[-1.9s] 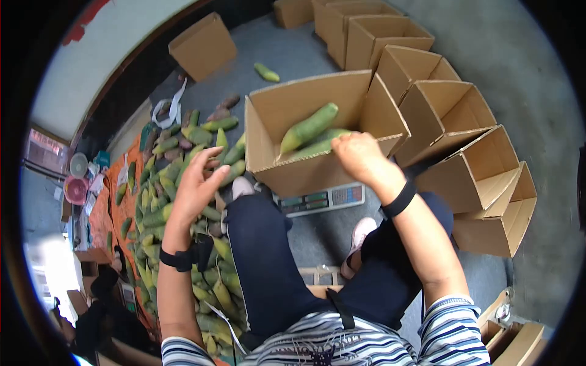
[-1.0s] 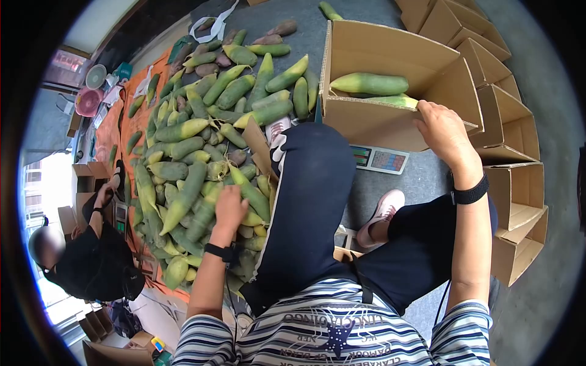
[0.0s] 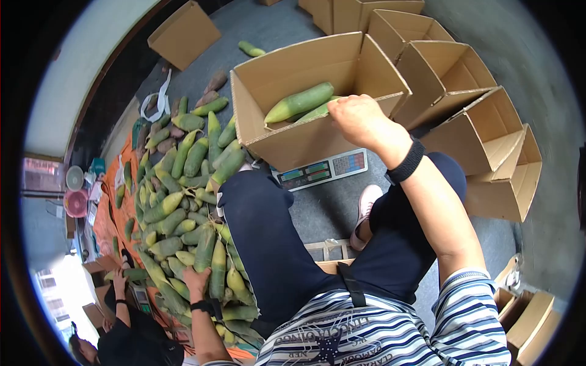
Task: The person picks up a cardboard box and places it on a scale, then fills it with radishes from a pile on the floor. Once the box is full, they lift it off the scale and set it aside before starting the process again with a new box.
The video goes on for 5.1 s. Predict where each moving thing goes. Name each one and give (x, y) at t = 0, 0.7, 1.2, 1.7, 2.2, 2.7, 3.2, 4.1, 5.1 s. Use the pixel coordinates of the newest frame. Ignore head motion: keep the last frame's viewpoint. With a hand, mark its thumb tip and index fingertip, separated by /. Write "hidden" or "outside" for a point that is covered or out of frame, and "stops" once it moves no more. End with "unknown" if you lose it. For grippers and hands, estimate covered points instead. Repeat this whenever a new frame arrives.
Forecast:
open cardboard box: (313, 102) (319, 100) (319, 100) (309, 101) (300, 95) (292, 87) (297, 91) (335, 95) (327, 104)
long green radish: (205, 249) (224, 102) (317, 115) (317, 115) (317, 115) (317, 115) (317, 115) hidden hidden
green radish with yellow tip: (227, 169) (227, 169) (227, 169) (227, 169) (227, 169) (228, 171) (228, 159) (211, 81) (320, 105)
left hand: (209, 269)/(193, 266) (208, 141)/(186, 114) (207, 157)/(197, 142) (245, 260)/(233, 253) (205, 204)/(201, 203) (214, 186)/(208, 188) (219, 165)/(209, 174) (161, 112)/(169, 112) (241, 254)/(237, 248)
right hand: (337, 123)/(339, 114) (337, 124)/(339, 115) (339, 129)/(341, 122) (339, 127)/(342, 115) (338, 128)/(338, 115) (331, 125)/(325, 103) (336, 122)/(332, 107) (350, 101)/(357, 90) (350, 110)/(349, 88)

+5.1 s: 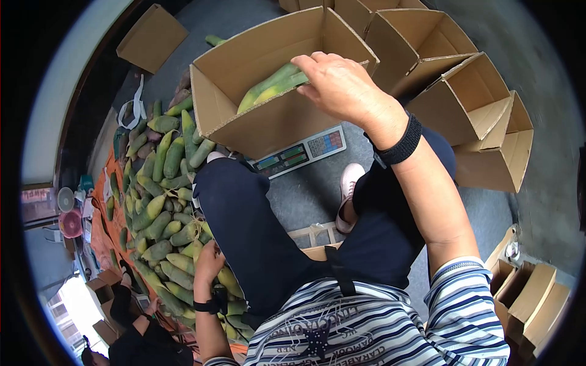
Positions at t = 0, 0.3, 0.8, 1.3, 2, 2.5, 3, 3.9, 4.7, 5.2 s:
open cardboard box: (279, 84) (272, 89) (253, 94) (262, 90) (270, 82) (272, 87) (268, 91) (242, 117) (222, 109) (212, 101)
green radish with yellow tip: (199, 264) (199, 264) (199, 263) (201, 253) (267, 75) stops
left hand: (224, 250)/(220, 244) (229, 251)/(223, 245) (222, 267)/(212, 265) (212, 272)/(204, 270) (204, 138)/(188, 114) (224, 190)/(212, 166) (214, 192)/(203, 170) (164, 240)/(162, 237) (217, 241)/(209, 244) (221, 228)/(212, 236)
right hand: (306, 87)/(302, 64) (302, 91)/(298, 73) (299, 97)/(294, 80) (303, 100)/(306, 85) (309, 101)/(309, 86) (307, 98)/(310, 84) (278, 75)/(286, 69) (288, 88)/(299, 83) (285, 90)/(294, 86) (285, 91)/(288, 86)

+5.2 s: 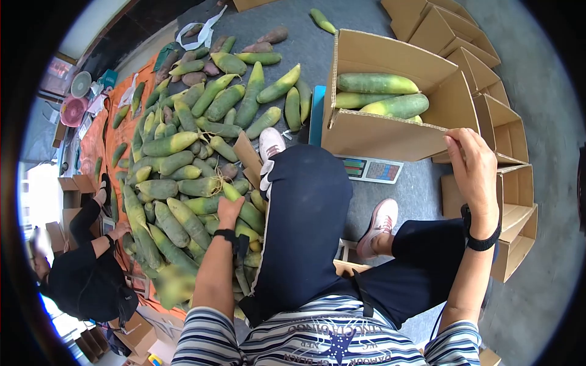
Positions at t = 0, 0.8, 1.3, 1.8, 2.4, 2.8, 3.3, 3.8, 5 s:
open cardboard box: (396, 97) (432, 119) (443, 121) (513, 196) (434, 116) (418, 106) (410, 100) (424, 114) (442, 341)
large pale green radish: (244, 207) (277, 79) (432, 124) (432, 124) (432, 124) (432, 124) (432, 124) (432, 124) hidden
left hand: (244, 198)/(227, 201) (197, 92)/(180, 71) (342, 164)/(336, 137) unknown
right hand: (452, 139)/(453, 136) (465, 136)/(465, 136) (469, 136)/(471, 135) (547, 230)/(546, 223) unknown

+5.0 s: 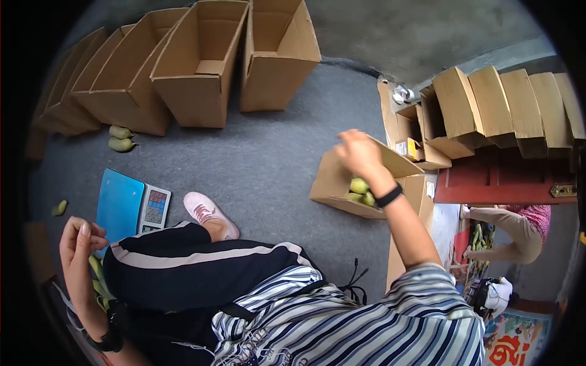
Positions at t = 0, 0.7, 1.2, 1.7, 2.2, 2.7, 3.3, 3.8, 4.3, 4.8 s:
open cardboard box: (359, 181) (354, 186) (392, 206) (367, 223) (367, 223) (367, 223) (367, 223) hidden hidden hidden
open cardboard box: (277, 57) (277, 57) (277, 57) (277, 57) (234, 122) (230, 155) (72, 210) (63, 246) (59, 286) (61, 256)
left hand: (83, 223)/(91, 232) (81, 233)/(89, 240) (82, 230)/(89, 237) (78, 240)/(85, 245) (74, 247)/(84, 253) (72, 250)/(80, 253) unknown
right hand: (339, 147)/(342, 136) (347, 192)/(348, 189) (379, 216)/(384, 209) (291, 71)/(294, 46) (222, 125)/(236, 120) (256, 193)/(257, 182) (103, 221)/(94, 215) (76, 264)/(69, 257) unknown

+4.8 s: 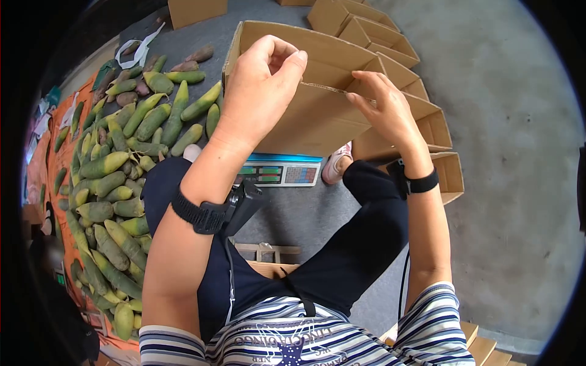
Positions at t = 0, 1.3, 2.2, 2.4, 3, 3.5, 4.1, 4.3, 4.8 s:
open cardboard box: (307, 90) (300, 96) (311, 92) (313, 91) (321, 89) (328, 88) (326, 87) (325, 87) (319, 89)
green radish with long root: hidden hidden (169, 282) (164, 284) (146, 37) (249, 83) (272, 81) stops
left hand: (304, 55)/(298, 59) (167, 256)/(157, 253) (175, 278)/(172, 278) (162, 281)/(159, 279) unknown
right hand: (353, 96)/(358, 77) (342, 105)/(347, 92) (342, 106)/(349, 97) (342, 105)/(349, 97) (342, 109)/(349, 102) (349, 107)/(348, 106) (341, 112)/(348, 107) stops

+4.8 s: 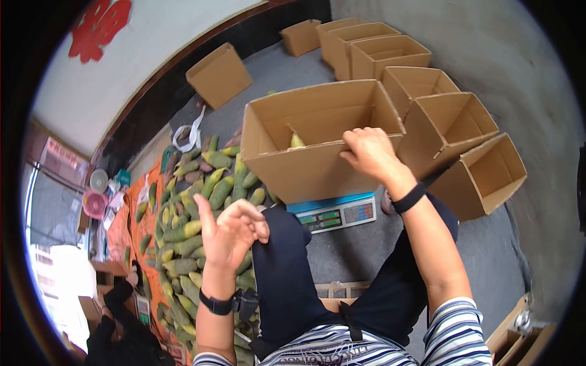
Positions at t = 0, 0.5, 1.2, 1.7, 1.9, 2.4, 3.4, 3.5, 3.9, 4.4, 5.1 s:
left hand: (193, 197)/(255, 219) (196, 198)/(259, 226) (188, 205)/(253, 179) (191, 210)/(259, 182) (190, 214)/(256, 180) unknown
right hand: (346, 154)/(352, 145) (346, 152)/(353, 144) (346, 152)/(353, 144) (346, 153)/(353, 144) (346, 154)/(353, 145) (346, 154)/(353, 145) (400, 87)/(388, 114) (401, 88)/(388, 114) (400, 90)/(392, 114) (390, 95)/(387, 114) (359, 103)/(366, 115)

